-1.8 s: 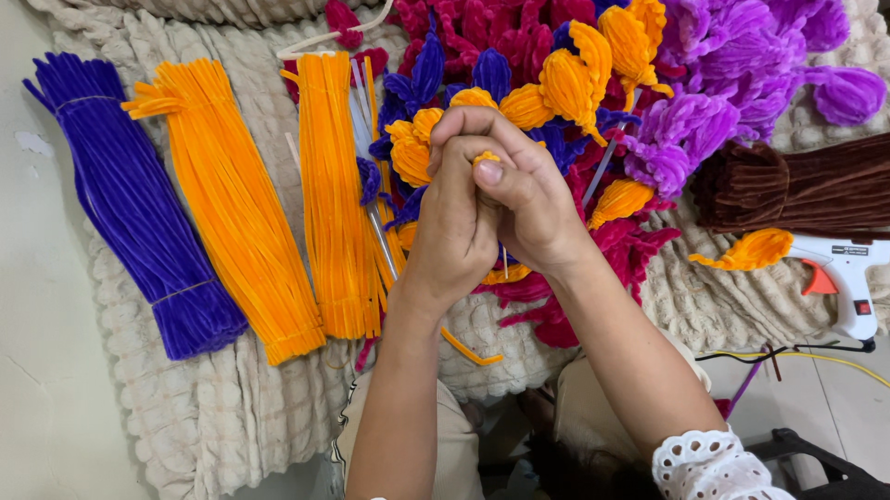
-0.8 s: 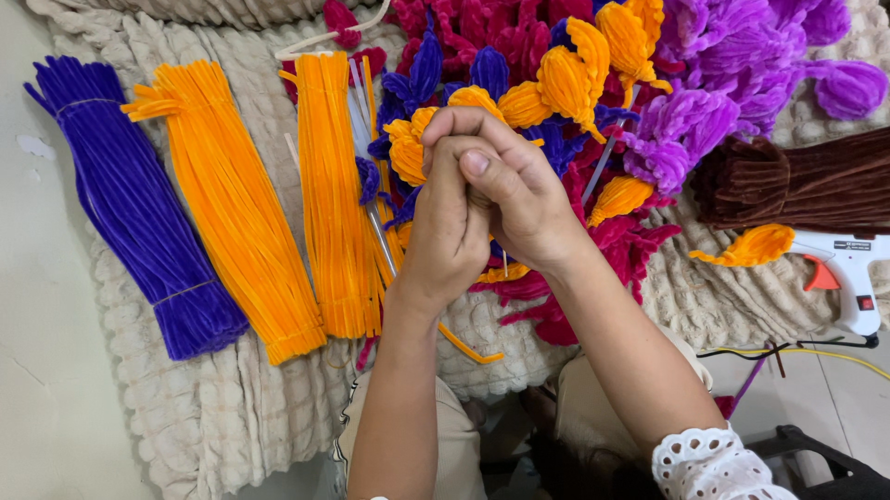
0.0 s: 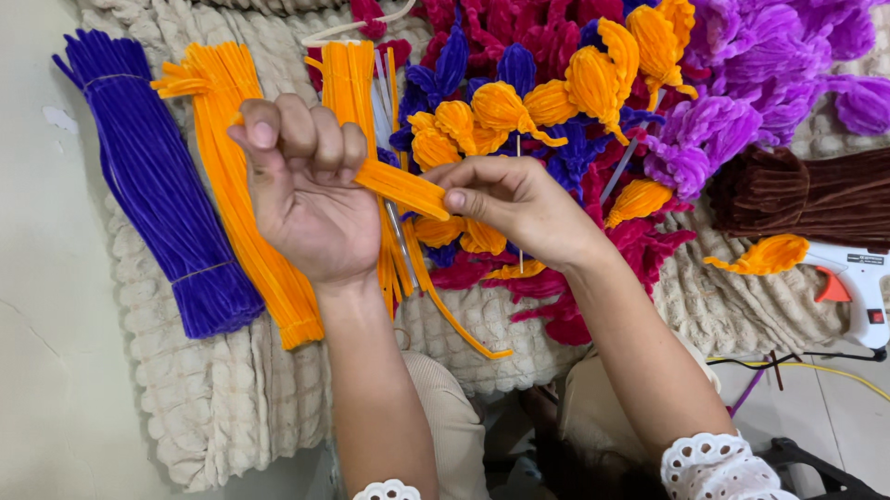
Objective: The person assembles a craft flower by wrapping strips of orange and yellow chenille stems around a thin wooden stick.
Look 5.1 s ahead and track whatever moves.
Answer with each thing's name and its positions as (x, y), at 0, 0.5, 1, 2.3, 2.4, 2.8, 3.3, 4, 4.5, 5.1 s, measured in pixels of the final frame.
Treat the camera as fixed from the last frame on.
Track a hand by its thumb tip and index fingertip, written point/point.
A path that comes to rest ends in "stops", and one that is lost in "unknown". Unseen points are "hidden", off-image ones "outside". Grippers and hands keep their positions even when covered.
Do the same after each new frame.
small bunch of orange chenille stems: (364, 172) (356, 183) (333, 182) (329, 194) (330, 196) (313, 177) (334, 177) (340, 165) (416, 152) (438, 159)
left hand: (242, 132)/(281, 149) (241, 145)/(285, 178) (201, 155)/(249, 186) (194, 175)/(245, 204) (194, 177)/(245, 202) (174, 156)/(221, 184) (204, 151)/(246, 182) (214, 125)/(256, 152) (356, 85)/(392, 117) (437, 164)/(448, 151)
right hand: (445, 201)/(430, 196) (438, 208)/(437, 201) (437, 197)/(445, 191) (414, 220)/(407, 208) (414, 222)/(413, 219) (413, 235)/(399, 200) (429, 215)/(409, 200) (432, 214)/(421, 210) (431, 187)/(431, 172) (454, 195)/(436, 209)

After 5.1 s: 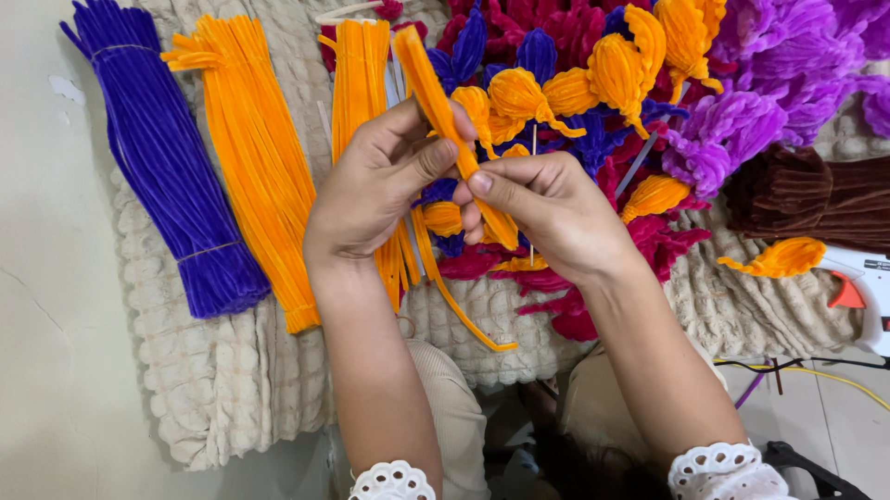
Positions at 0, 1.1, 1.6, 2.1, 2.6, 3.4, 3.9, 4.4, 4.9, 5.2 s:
small bunch of orange chenille stems: (458, 144) (486, 163) (507, 138) (505, 164) (479, 138) (490, 153) (500, 166) (339, 87) (317, 86) (326, 89)
left hand: (458, 150)/(469, 137) (474, 138)/(503, 116) (507, 162)/(517, 135) (509, 193)/(520, 172) (501, 156)/(504, 151) (521, 168)/(531, 158) (488, 181)/(491, 179) (333, 106)/(362, 123) (318, 110)/(349, 129) (326, 111)/(356, 130)
right hand: (473, 183)/(452, 197) (499, 174)/(489, 185) (509, 195)/(517, 202) (505, 203)/(506, 206) (527, 176)/(510, 164) (517, 165)/(503, 154) (506, 169)/(492, 171) (419, 249)/(404, 248) (395, 254)/(390, 253) (398, 262)/(397, 256)

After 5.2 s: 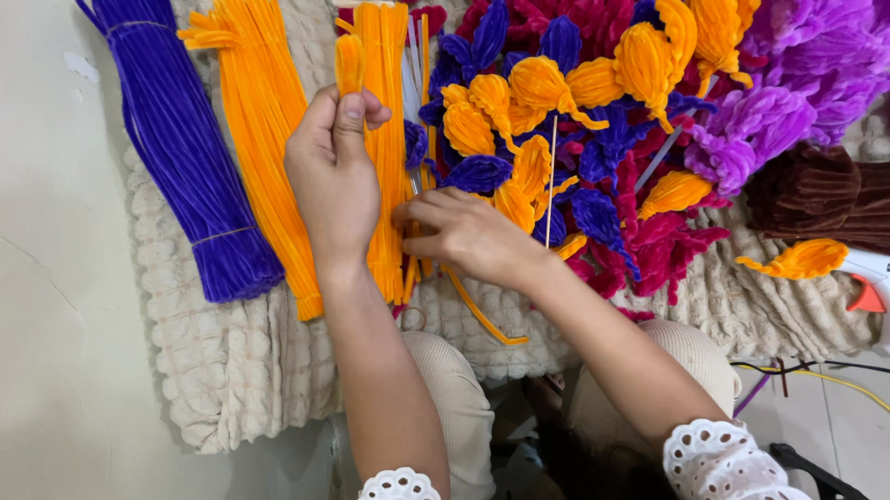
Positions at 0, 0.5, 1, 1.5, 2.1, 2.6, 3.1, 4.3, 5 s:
small bunch of orange chenille stems: (350, 72) (427, 81) (541, 111) (553, 112) (502, 83) (495, 92) (443, 68) (426, 60) (454, 101)
single orange chenille stem: (414, 243) (593, 97) (578, 124) (587, 124) (541, 157) (526, 175) (502, 167) (494, 149) (584, 119)
left hand: (350, 95)/(378, 115) (429, 89)/(452, 107) (541, 133)/(559, 158) (550, 135)/(565, 157) (507, 100)/(537, 107) (499, 111)/(535, 113) (447, 95)/(480, 104) (432, 82)/(465, 80) (460, 113)/(483, 121)
right hand: (413, 251)/(412, 246) (624, 78)/(595, 82) (606, 64)/(560, 67) (598, 72)/(563, 80) (529, 112)/(508, 140) (537, 151)/(501, 161) (512, 195)/(489, 193) (499, 157)/(485, 143) (575, 129)/(592, 121)

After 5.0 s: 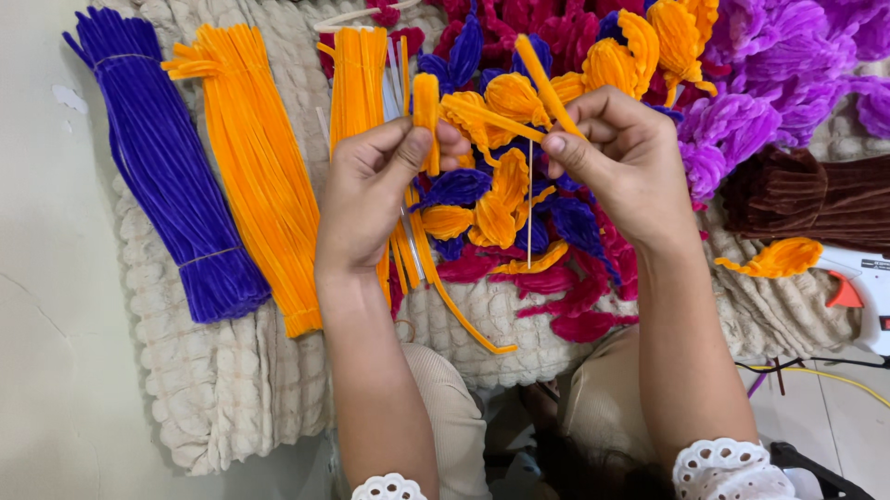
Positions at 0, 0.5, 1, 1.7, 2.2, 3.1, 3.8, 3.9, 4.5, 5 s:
small bunch of orange chenille stems: (426, 119) (492, 136) (477, 136) (512, 165) (515, 132) (493, 160) (502, 189) (500, 191) (499, 149) (506, 168)
single orange chenille stem: (553, 132) (526, 141) (497, 138) (548, 123) (537, 87) (448, 129) (475, 168) (479, 170) (473, 130) (506, 137)
left hand: (431, 131)/(456, 137) (488, 155)/(507, 161) (474, 152)/(490, 162) (504, 182)/(515, 203) (516, 155)/(536, 163) (476, 122)/(484, 123) (495, 185)/(499, 173) (494, 182)/(498, 170) (492, 132)/(489, 137) (501, 154)/(495, 155)
right hand: (546, 141)/(562, 134) (531, 128)/(529, 128) (508, 173)/(519, 162) (564, 87)/(545, 116) (535, 128)/(495, 93) (504, 162)/(477, 192) (506, 189)/(510, 223) (505, 190)/(506, 224) (504, 136)/(498, 155) (514, 162)/(506, 203)

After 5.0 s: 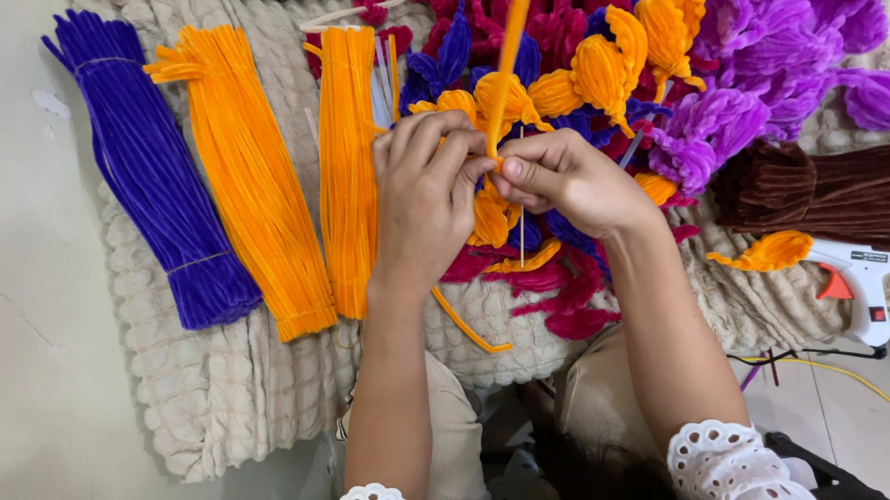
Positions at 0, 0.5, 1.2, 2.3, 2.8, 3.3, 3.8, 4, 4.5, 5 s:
small bunch of orange chenille stems: (496, 167) (481, 149) (477, 253) (435, 257) (469, 274) (494, 258) (477, 257) (484, 251) (472, 217) (465, 235)
single orange chenille stem: (495, 136) (471, 128) (483, 188) (464, 218) (490, 203) (512, 160) (519, 223) (503, 187) (501, 163) (494, 181)
thin wooden stick: (521, 219) (521, 219) (557, 148) (518, 263) (528, 175) (552, 158) (551, 216) (527, 169) (532, 173) (524, 184)
left hand: (491, 153)/(485, 154) (474, 134)/(469, 137) (462, 209)/(465, 205) (433, 199)/(438, 200) (479, 223)/(480, 222) (502, 204)/(501, 201) (491, 192)/(494, 196) (486, 198)/(490, 198) (478, 155)/(487, 150) (479, 166)/(483, 141)
right hand: (505, 161)/(497, 202) (478, 167)/(471, 149) (552, 151)/(549, 160) (522, 254)/(526, 257) (521, 172)/(505, 165) (543, 147)/(526, 155) (549, 207)/(542, 219) (531, 166)/(503, 159) (529, 157)/(504, 164) (514, 183)/(493, 191)

